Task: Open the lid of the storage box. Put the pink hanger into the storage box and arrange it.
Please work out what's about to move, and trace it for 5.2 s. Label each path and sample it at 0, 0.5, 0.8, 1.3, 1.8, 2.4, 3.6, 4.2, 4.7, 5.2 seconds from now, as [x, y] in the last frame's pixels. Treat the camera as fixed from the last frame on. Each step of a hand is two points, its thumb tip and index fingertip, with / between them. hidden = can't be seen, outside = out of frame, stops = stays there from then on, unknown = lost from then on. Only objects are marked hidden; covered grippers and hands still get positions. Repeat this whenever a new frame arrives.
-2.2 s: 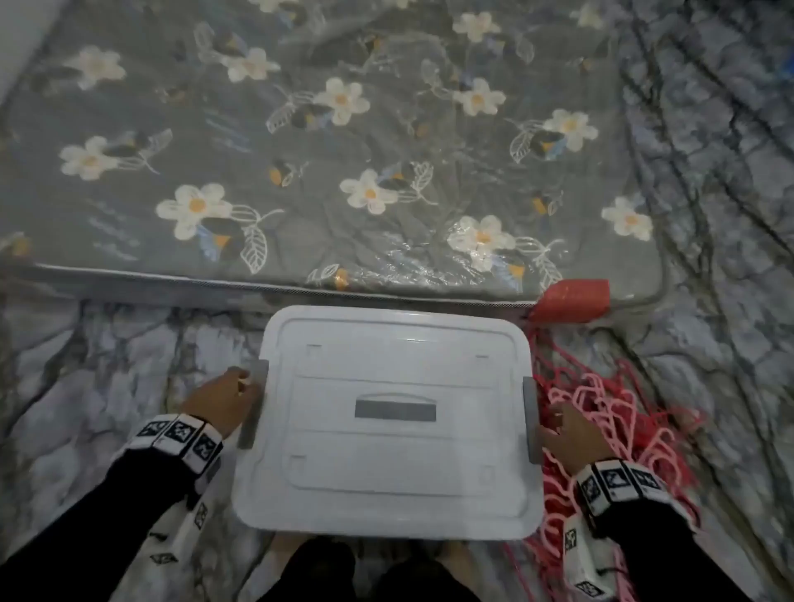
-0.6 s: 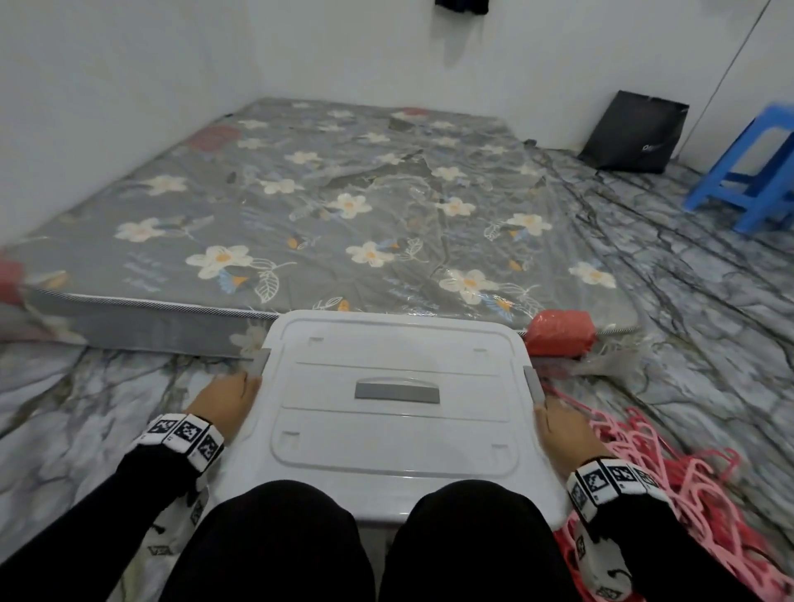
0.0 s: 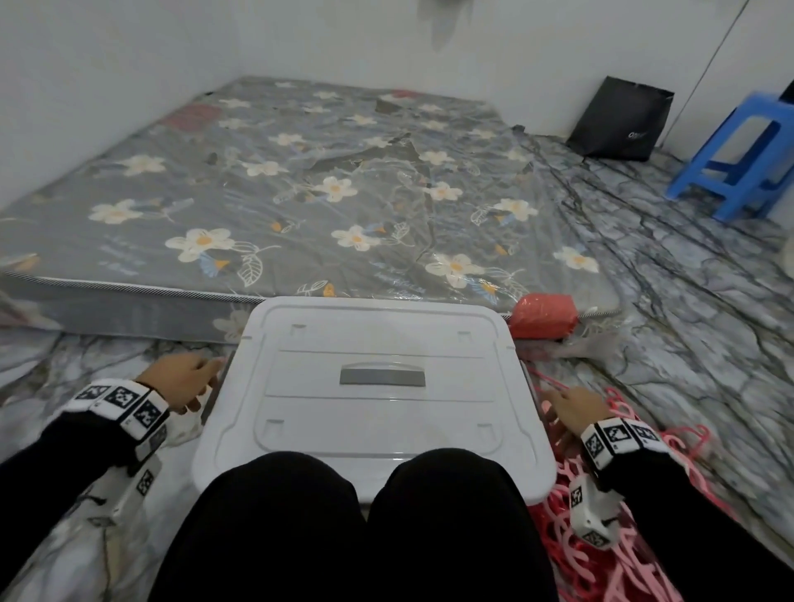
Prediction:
white storage box lid: [380, 387] [382, 360] [384, 298] [387, 297] [382, 308] stops
clear plastic storage box: [376, 441] [376, 441] [376, 441] [376, 441] [374, 426] [358, 427] [367, 418] stops
tangled bunch of pink hangers: [614, 521] [614, 521] [614, 521] [614, 521] [614, 521] [614, 521] [617, 514] [606, 516] [595, 503] [604, 503]
left hand: [220, 360]/[209, 391] [223, 348]/[207, 374] [231, 259]/[230, 297] [265, 234]/[246, 295] [260, 336]/[247, 342] [251, 356]/[240, 349] unknown
right hand: [546, 390]/[555, 415] [543, 377]/[550, 397] [534, 295]/[531, 311] [507, 248]/[516, 290] [493, 343]/[506, 345] [502, 379]/[508, 363] [686, 550]/[767, 580] [683, 559]/[759, 591] [668, 540]/[730, 550] [682, 544]/[750, 550]

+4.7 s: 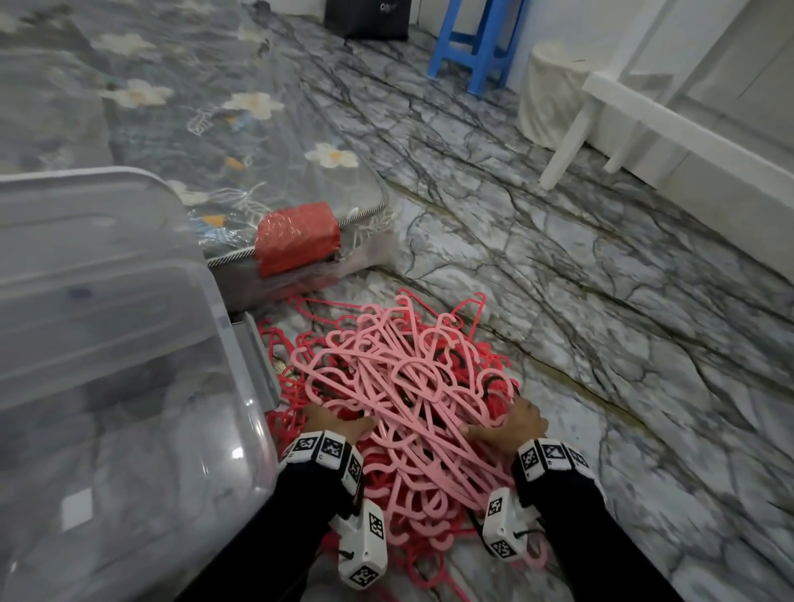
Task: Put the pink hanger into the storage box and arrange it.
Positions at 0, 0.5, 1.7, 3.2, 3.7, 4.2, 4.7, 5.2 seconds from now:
tangled bunch of pink hangers: [407, 410] [413, 406] [429, 407] [253, 97] hidden outside outside outside
left hand: [376, 419]/[317, 413] [379, 416]/[326, 399] [396, 399]/[369, 398] [229, 114]/[98, 91] unknown
right hand: [458, 426]/[507, 402] [469, 423]/[519, 394] [467, 430]/[509, 407] [390, 180]/[423, 131] outside outside/[56, 283] outside [74, 465]/[107, 445]

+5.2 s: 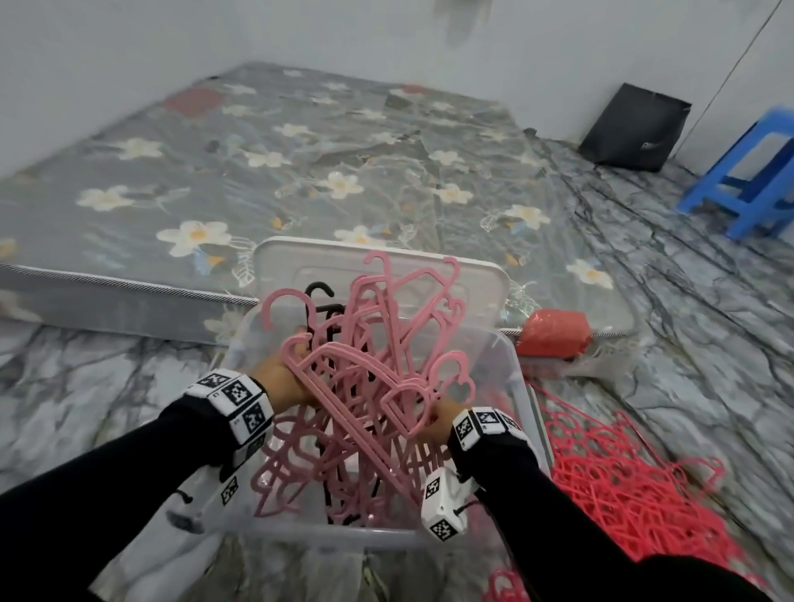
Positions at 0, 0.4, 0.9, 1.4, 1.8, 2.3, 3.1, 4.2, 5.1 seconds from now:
tangled bunch of pink hangers: [362, 391] [368, 415] [371, 421] [357, 430] [360, 447] stops
aligned stack of pink hangers: hidden hidden hidden [346, 316] [357, 288] [386, 268] [357, 258] [386, 272] [397, 310]
left hand: [321, 397]/[319, 375] [319, 377]/[320, 369] [320, 327]/[313, 336] [325, 263]/[320, 286] [352, 225]/[351, 242] [363, 266]/[364, 274] [345, 254]/[325, 265] [374, 262]/[362, 278] [385, 307]/[381, 309]
right hand: [410, 436]/[421, 433] [438, 405]/[440, 391] [427, 385]/[416, 373] [393, 383]/[384, 376] [384, 296]/[384, 262] [419, 259]/[416, 259] [530, 233]/[522, 231] [443, 310]/[435, 308] [433, 305]/[429, 297]

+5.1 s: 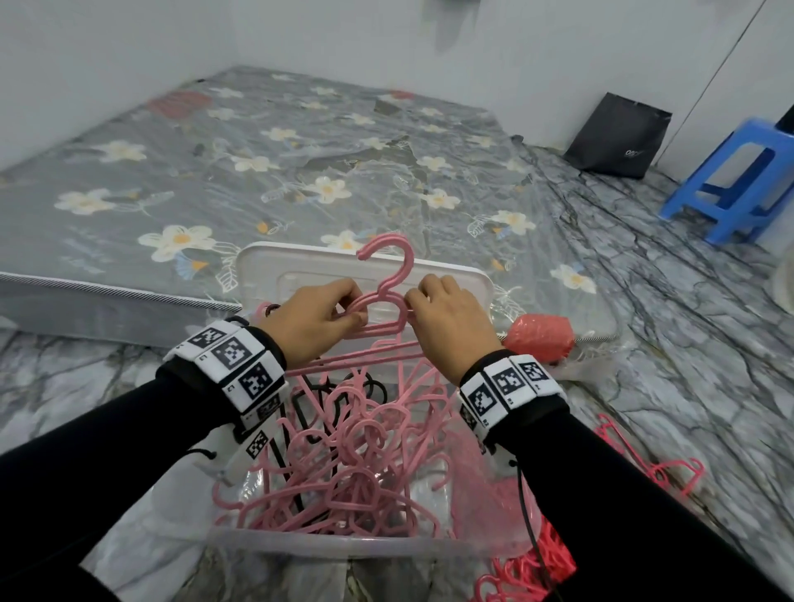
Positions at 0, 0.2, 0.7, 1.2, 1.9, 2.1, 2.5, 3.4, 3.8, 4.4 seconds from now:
aligned stack of pink hangers: [378, 317] [375, 308] [336, 291] [337, 278] [325, 235] [341, 255] [371, 332] [346, 290] [343, 283] [315, 229]
pink hanger: hidden hidden hidden hidden [385, 329] [381, 355] [370, 301] hidden hidden hidden
left hand: [366, 313]/[362, 316] [361, 294]/[349, 300] [313, 282]/[293, 288] [318, 274]/[304, 288] [300, 242]/[294, 249] [313, 254]/[309, 264] [370, 322]/[343, 317] [326, 273]/[304, 286] [325, 267]/[301, 283] [295, 220]/[276, 230]
right hand: [415, 311]/[412, 303] [422, 309]/[408, 305] [377, 407]/[366, 397] [363, 428]/[364, 429] [413, 288]/[400, 270] [407, 281]/[398, 278] [410, 263]/[407, 267] [372, 433]/[360, 417] [370, 424]/[362, 419] [401, 301]/[386, 286]

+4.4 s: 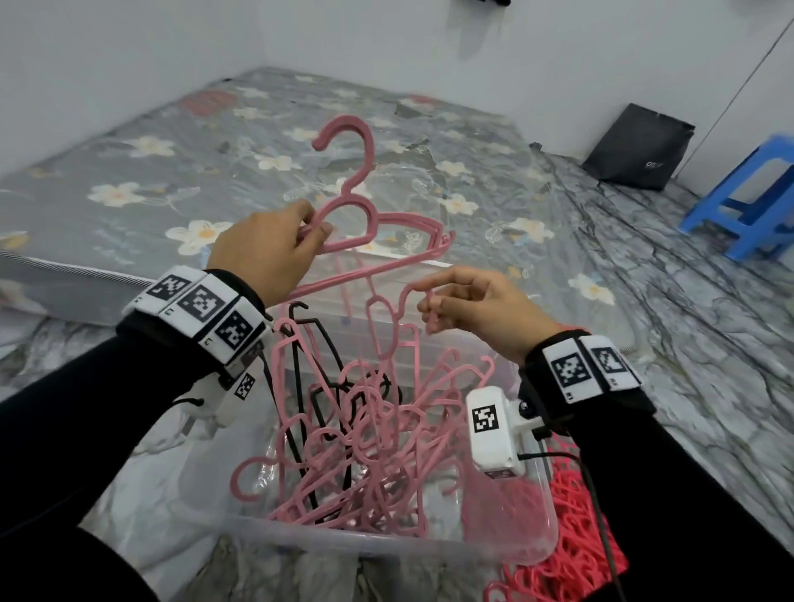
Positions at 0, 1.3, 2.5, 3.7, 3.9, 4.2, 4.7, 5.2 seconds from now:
aligned stack of pink hangers: [347, 230] [389, 288] [378, 272] [378, 285] [379, 285] [381, 276] [375, 257] [383, 266]
pink hanger: hidden hidden hidden hidden hidden hidden [377, 392] [387, 307]
left hand: [330, 220]/[310, 229] [370, 284]/[350, 282] [372, 263]/[345, 275] [357, 282]/[335, 287] [359, 281]/[338, 287] [366, 274]/[347, 276] [361, 254]/[340, 271] [361, 221]/[354, 286]
right hand: [429, 304]/[415, 289] [447, 293]/[449, 286] [425, 323]/[429, 320] [344, 444]/[330, 442] [339, 448]/[336, 448] [363, 415]/[356, 417] [414, 351]/[410, 347] [446, 299]/[447, 296]

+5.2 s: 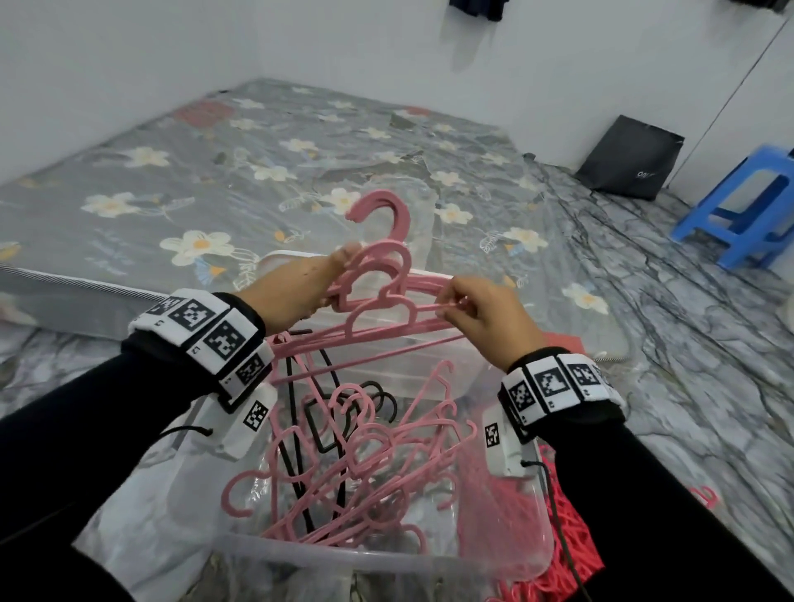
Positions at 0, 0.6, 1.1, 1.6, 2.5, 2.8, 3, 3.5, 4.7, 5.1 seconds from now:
aligned stack of pink hangers: [376, 279] [372, 287] [372, 296] [373, 290] [388, 311] [371, 283] [373, 288] [372, 296] [362, 282] [381, 288]
pink hanger: hidden hidden hidden hidden hidden hidden hidden hidden [412, 332] [408, 310]
left hand: [353, 235]/[347, 299] [364, 289]/[342, 291] [366, 299]/[342, 298] [369, 292]/[343, 294] [383, 320]/[361, 315] [369, 292]/[342, 285] [373, 298]/[343, 284] [372, 300]/[343, 290] [366, 287]/[333, 286] [387, 274]/[357, 299]
right hand: [439, 311]/[440, 308] [421, 369]/[417, 368] [405, 428]/[397, 423] [386, 409]/[382, 408] [425, 319]/[437, 315] [428, 383]/[420, 379] [421, 428]/[409, 423] [402, 472]/[395, 459] [439, 332]/[436, 338] [435, 311]/[440, 301]

